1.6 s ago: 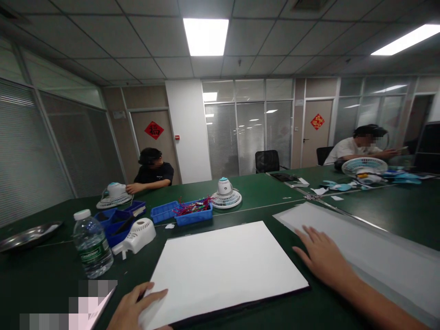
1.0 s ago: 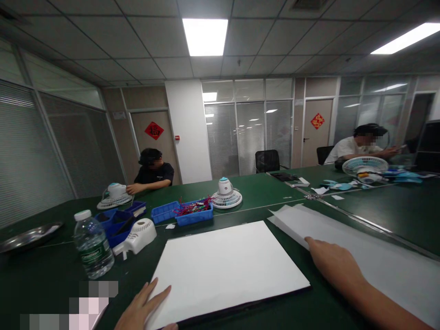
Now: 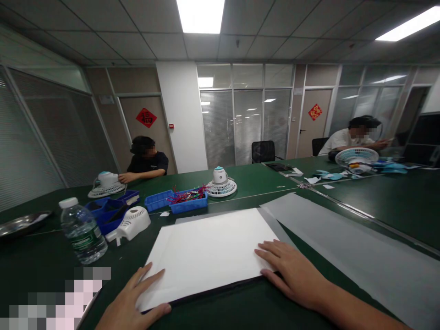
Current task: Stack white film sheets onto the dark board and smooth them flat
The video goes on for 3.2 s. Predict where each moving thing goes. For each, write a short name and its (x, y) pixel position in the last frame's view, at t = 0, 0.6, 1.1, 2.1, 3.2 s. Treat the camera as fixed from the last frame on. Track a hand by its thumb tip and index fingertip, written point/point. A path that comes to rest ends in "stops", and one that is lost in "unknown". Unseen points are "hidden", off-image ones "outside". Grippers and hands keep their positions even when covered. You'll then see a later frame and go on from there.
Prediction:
translucent white film sheet: (232, 243) (215, 249) (214, 252) hidden hidden
translucent white film sheet: (351, 243) (351, 243) (343, 240) (247, 246) (209, 254)
left hand: (163, 302)/(160, 272) (163, 303)/(161, 276) (161, 305)/(159, 282) (158, 305)/(158, 276) (153, 289)/(151, 270)
right hand: (264, 277)/(254, 255) (273, 255)/(262, 239) (303, 234)/(299, 231) (275, 252)/(270, 242) (272, 252)/(269, 242)

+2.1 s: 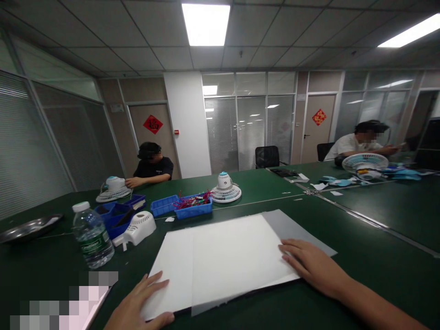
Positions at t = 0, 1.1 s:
translucent white film sheet: (256, 253) (218, 259)
left hand: (166, 311)/(166, 281) (162, 293)/(159, 275)

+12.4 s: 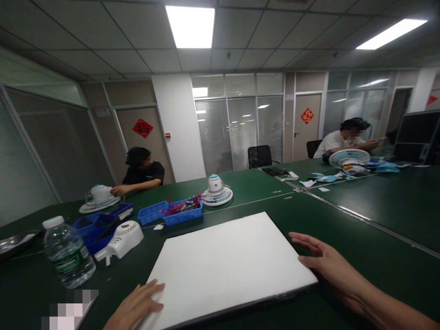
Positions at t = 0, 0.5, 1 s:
dark board with white sheet stack: (223, 264) (305, 292) (376, 271)
translucent white film sheet: (223, 262) (304, 289) (384, 261)

